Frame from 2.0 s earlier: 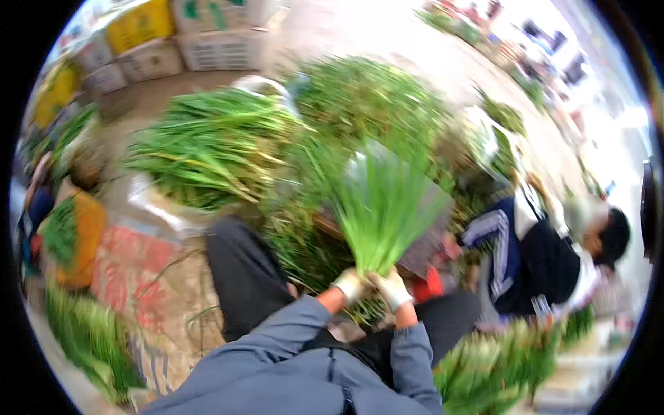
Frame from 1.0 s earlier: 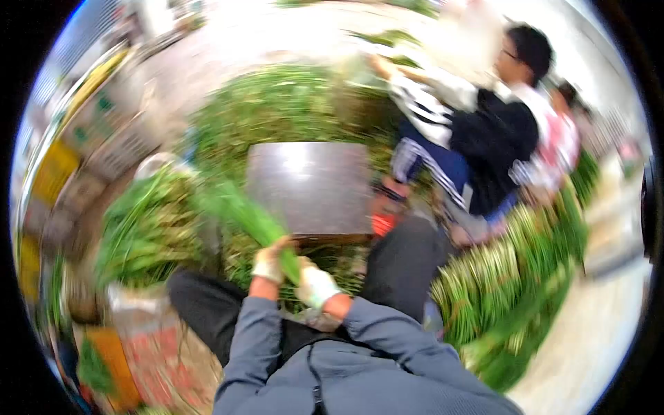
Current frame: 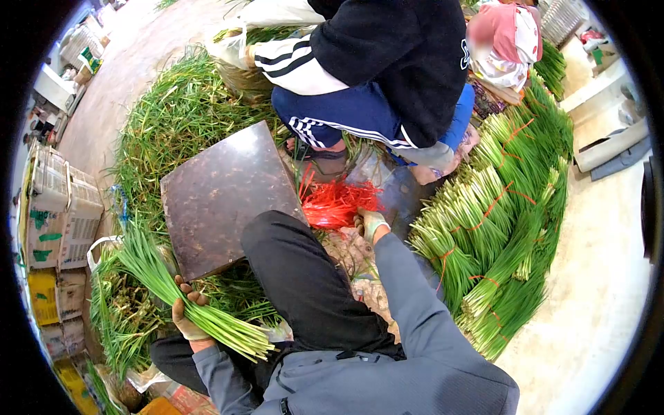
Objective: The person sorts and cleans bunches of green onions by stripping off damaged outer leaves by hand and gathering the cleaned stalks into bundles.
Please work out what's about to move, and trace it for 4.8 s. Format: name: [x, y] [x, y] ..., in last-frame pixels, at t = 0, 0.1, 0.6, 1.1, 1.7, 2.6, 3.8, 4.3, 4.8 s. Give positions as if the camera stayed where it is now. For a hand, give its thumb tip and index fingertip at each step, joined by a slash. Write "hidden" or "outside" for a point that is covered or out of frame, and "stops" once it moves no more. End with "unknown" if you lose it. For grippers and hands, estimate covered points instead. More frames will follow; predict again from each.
small bunch of cleaned green onions: [189, 302] [189, 303] [158, 327] [118, 354] [123, 263] [139, 277] stops
red plastic tie: hidden [367, 207] [441, 142] [208, 244] [214, 240] stops
large leafy bunch of green onions: hidden hidden hidden hidden hidden hidden [84, 312] [86, 310] [66, 319]
left hand: [179, 302]/[177, 277] [179, 303]/[177, 277] [162, 312]/[158, 286] [153, 326]/[148, 304] [181, 239]/[181, 223] [129, 344]/[131, 342] [117, 322]/[110, 317] [119, 319]/[109, 314] [106, 336]/[106, 326]
right hand: [354, 217]/[355, 219] [364, 209]/[364, 214] [416, 184]/[416, 178] [209, 254]/[203, 234] [217, 266]/[214, 236] [148, 290]/[133, 268] [97, 315]/[98, 300] [98, 308]/[98, 296] [79, 327]/[80, 309]

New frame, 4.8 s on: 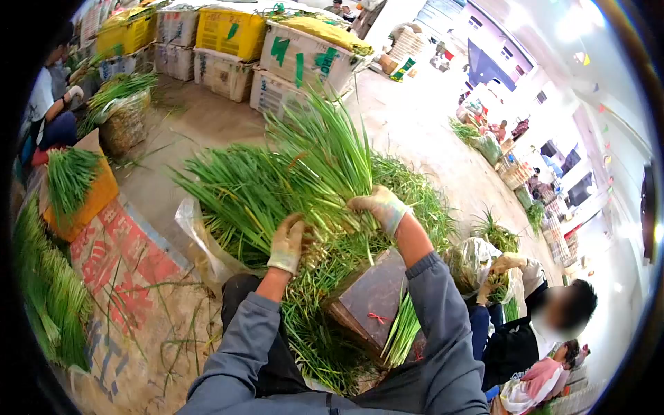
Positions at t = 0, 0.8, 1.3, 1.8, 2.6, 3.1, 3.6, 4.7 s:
large leafy bunch of green onions: [337, 166] [305, 208] [465, 236] [417, 289] [457, 294] [466, 289] [381, 295] [365, 309]
left hand: [301, 222]/[299, 213] [275, 204]/[296, 200] [293, 200]/[304, 204] [334, 316]/[339, 311] [402, 351]/[402, 341] [359, 346]/[368, 327] [367, 298]/[382, 289] [375, 296]/[385, 285]
right hand: [348, 207]/[356, 206] [318, 265]/[320, 258] [437, 327]/[435, 298] [410, 342]/[406, 321] [440, 339]/[438, 322] [446, 346]/[444, 324] [402, 368]/[387, 348] [368, 372]/[366, 341]

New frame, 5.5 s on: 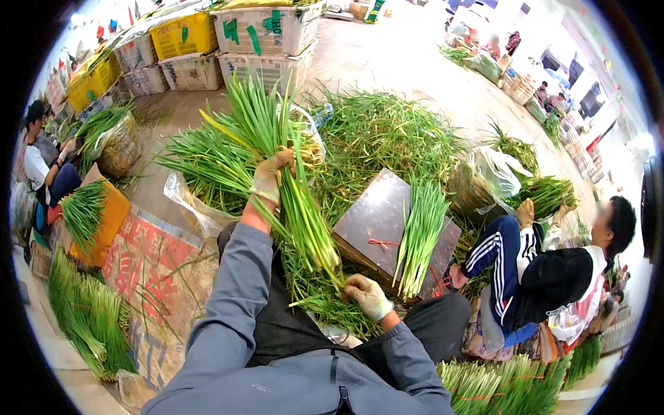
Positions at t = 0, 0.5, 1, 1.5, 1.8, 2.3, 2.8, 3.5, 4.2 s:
large leafy bunch of green onions: [285, 182] [280, 174] [262, 175] [285, 180] [281, 180] [276, 176] [272, 172] [266, 170] [273, 172]
left hand: [284, 150]/[284, 153] [255, 151]/[266, 149] [224, 154]/[233, 153] [244, 156]/[255, 155] [242, 159]/[254, 154] [236, 160]/[246, 153] [233, 161]/[244, 153] [229, 163]/[242, 156] [236, 164]/[246, 159]
right hand: [346, 291]/[345, 290] [307, 246]/[339, 221] [331, 289]/[333, 279] [358, 225]/[364, 215] [362, 234]/[358, 229] [418, 241]/[412, 242] [431, 251]/[425, 247] [456, 223]/[456, 219] [405, 198]/[398, 195]

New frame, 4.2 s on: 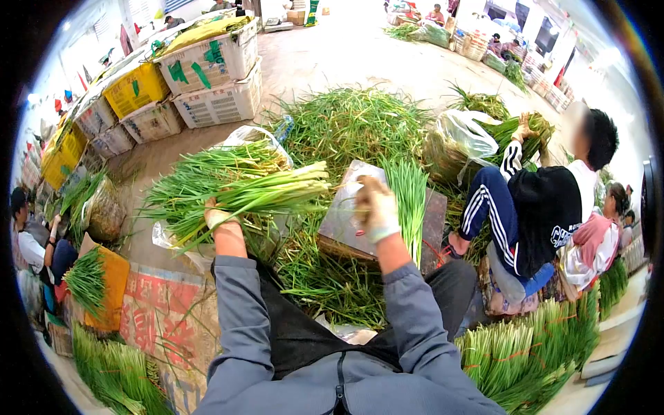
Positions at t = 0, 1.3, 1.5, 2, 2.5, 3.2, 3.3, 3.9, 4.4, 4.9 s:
large leafy bunch of green onions: [244, 194] [245, 196] [261, 196] [250, 199] [246, 204] [254, 203] [248, 202] [258, 203] [244, 201] [248, 201]
left hand: [208, 196]/[216, 189] [209, 195]/[215, 189] [227, 189]/[235, 181] [225, 190]/[236, 180] [225, 192]/[235, 191] [226, 192]/[240, 187] [216, 194]/[225, 191] [225, 194]/[234, 187] [206, 196]/[214, 192] [207, 188]/[216, 182]
right hand: [366, 180]/[360, 180] [347, 286]/[336, 273] [293, 254]/[302, 234] [333, 275]/[330, 257] [401, 211]/[389, 211] [343, 230]/[336, 232] [364, 241]/[357, 240] [312, 223]/[309, 220] [409, 234]/[400, 243] [356, 229]/[356, 221]

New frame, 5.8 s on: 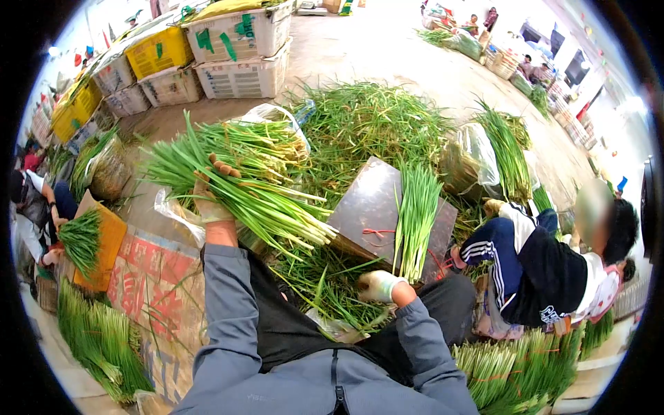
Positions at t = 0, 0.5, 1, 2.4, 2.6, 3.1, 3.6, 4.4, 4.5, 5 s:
large leafy bunch of green onions: [241, 197] [254, 194] [257, 199] [237, 203] [249, 201] [246, 205] [357, 204] [235, 201] [228, 207] [246, 209]
left hand: [204, 171]/[212, 155] [241, 177]/[249, 156] [254, 181]/[261, 164] [201, 174]/[213, 176] [215, 174]/[231, 168] [225, 177]/[235, 182] [349, 217]/[324, 191] [231, 183]/[229, 177] [222, 192]/[221, 185] [245, 199]/[249, 187]
right hand: [361, 293]/[364, 287] [315, 234]/[315, 226] [318, 220]/[320, 212] [362, 283]/[364, 277] [335, 245]/[343, 228] [334, 249]/[345, 219] [338, 241]/[350, 222] [349, 288]/[355, 285] [372, 254]/[376, 254] [348, 282]/[350, 265]

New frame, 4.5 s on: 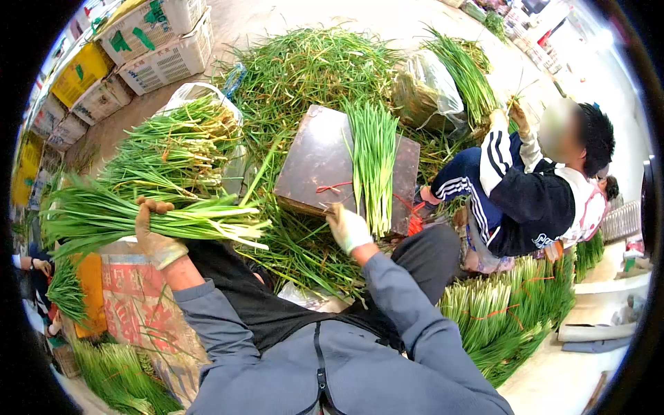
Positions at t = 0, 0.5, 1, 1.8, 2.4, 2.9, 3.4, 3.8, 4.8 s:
large leafy bunch of green onions: [156, 219] [171, 216] [179, 228] [162, 225] [165, 224] [170, 212] [160, 225] [166, 226] [181, 224]
left hand: [144, 206]/[143, 199] [165, 207]/[168, 190] [162, 211]/[169, 195] [149, 210]/[152, 204] [151, 209]/[153, 202] [170, 203]/[175, 194] [146, 210]/[148, 205] [145, 213]/[149, 204] [161, 213]/[163, 200]
right hand: [328, 216]/[335, 215] [309, 254]/[307, 234] [299, 281]/[303, 275] [274, 262]/[287, 225] [317, 264]/[314, 255] [257, 255]/[257, 248] [330, 276]/[334, 272] [271, 249]/[273, 232] [286, 249]/[288, 242]

